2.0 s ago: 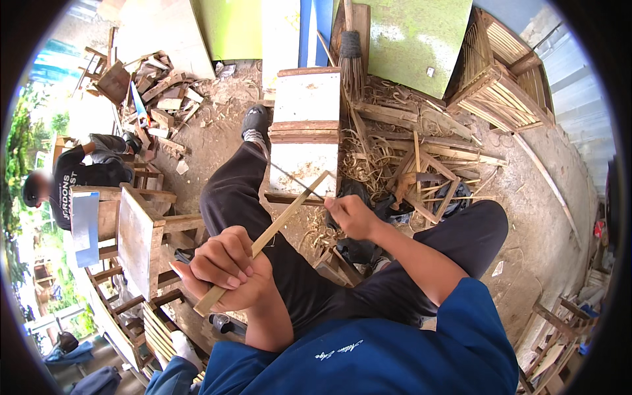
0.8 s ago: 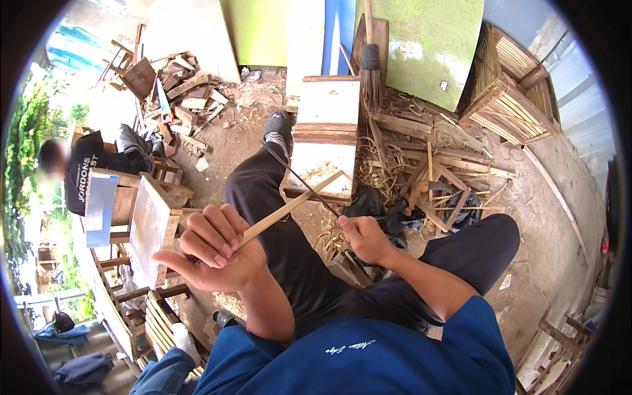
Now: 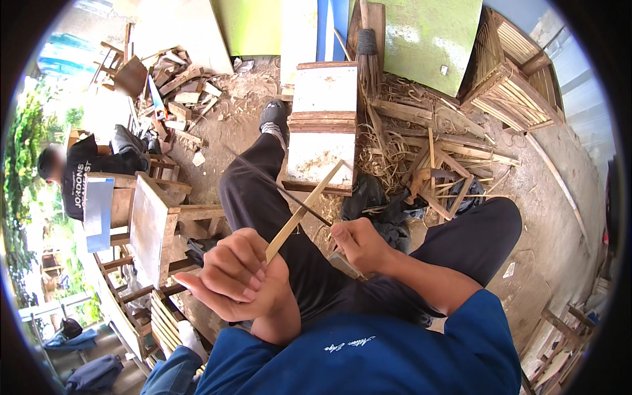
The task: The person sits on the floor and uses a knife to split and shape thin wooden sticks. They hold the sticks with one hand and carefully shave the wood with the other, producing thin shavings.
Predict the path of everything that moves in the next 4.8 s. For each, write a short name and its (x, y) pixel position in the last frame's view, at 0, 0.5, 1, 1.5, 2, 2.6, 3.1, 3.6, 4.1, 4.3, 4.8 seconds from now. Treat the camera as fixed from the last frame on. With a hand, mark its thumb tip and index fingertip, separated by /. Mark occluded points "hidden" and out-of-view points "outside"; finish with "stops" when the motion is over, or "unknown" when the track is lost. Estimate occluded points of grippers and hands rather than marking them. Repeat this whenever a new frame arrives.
thin bamboo stick: (288, 227) (294, 217) (294, 216) (298, 215) (297, 201) (293, 191) (286, 188) (294, 199) (293, 202) (289, 200) (283, 194)
long knife with wooden handle: (301, 204) (283, 216) (286, 218) (302, 187) (282, 211) (308, 175) (304, 179) (297, 188) (304, 204) (283, 206) (305, 180)
left hand: (168, 281)/(245, 301) (165, 273)/(241, 295) (163, 269)/(240, 293) (172, 272)/(250, 291) (156, 249)/(230, 273) (148, 234)/(222, 259) (143, 227)/(210, 253) (154, 246)/(235, 277) (160, 246)/(237, 278) (153, 240)/(226, 272) (148, 230)/(213, 261)
right hand: (327, 227)/(341, 248) (319, 244)/(332, 253) (325, 230)/(336, 240) (329, 214)/(343, 229) (326, 218)/(337, 230) (327, 195)/(343, 216) (332, 195)/(347, 214) (323, 217)/(337, 236) (322, 218)/(334, 233) (316, 227)/(332, 242) (324, 205)/(339, 228)

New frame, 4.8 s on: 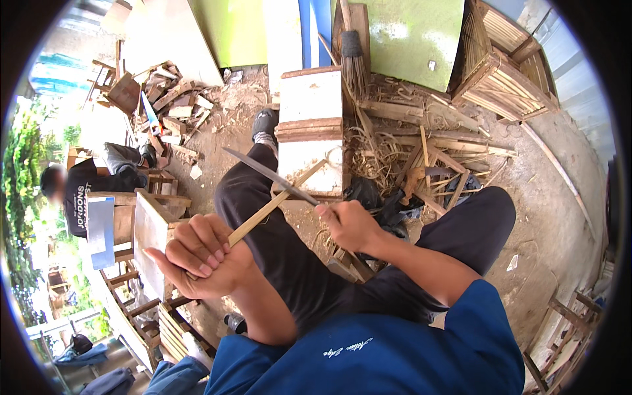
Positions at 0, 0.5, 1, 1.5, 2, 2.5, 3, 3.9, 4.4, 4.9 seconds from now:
thin bamboo stick: (265, 211) (271, 211) (273, 199) (244, 190) (254, 189) (264, 199) (263, 186) (265, 189) (252, 208) (218, 234)
long knife with wooden handle: (294, 191) (284, 204) (322, 180) (332, 164) (361, 134) (373, 122) (396, 116) (406, 122) (393, 135) (371, 134)
left hand: (143, 253)/(204, 278) (149, 258)/(217, 285) (140, 246)/(206, 268) (126, 205)/(170, 225) (193, 222)/(206, 209) (200, 224)/(212, 213) (199, 219)/(209, 209) (195, 222)/(216, 222) (173, 241)/(196, 234) (132, 251)/(183, 267)
right hand: (314, 214)/(332, 235) (321, 216)/(335, 235) (327, 186)/(345, 217) (343, 175)/(361, 197) (363, 163)/(368, 178) (369, 157)/(365, 161) (374, 144)/(367, 137) (385, 142)/(377, 139) (375, 143)/(370, 147) (372, 156)/(362, 164)

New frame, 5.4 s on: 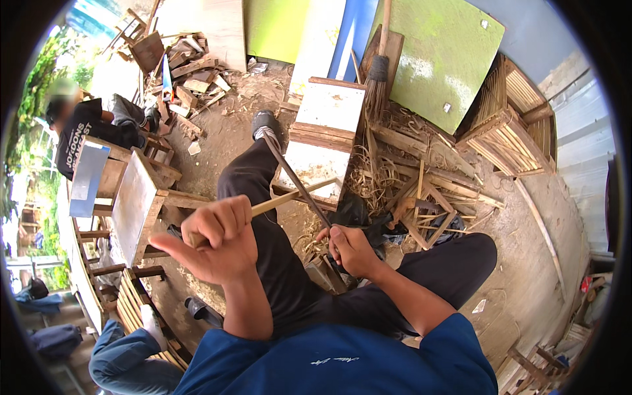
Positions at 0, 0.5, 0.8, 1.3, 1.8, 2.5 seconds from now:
thin bamboo stick: (269, 204) (293, 206) (290, 203) (298, 201) (300, 203) (296, 200)
long knife with wooden handle: (310, 201) (310, 200) (311, 199) (302, 204) (288, 205) (309, 213)
left hand: (143, 245)/(216, 248) (181, 212)/(240, 268) (180, 212)/(238, 263) (168, 238)/(249, 264) (172, 252)/(259, 263) (170, 240)/(249, 257)

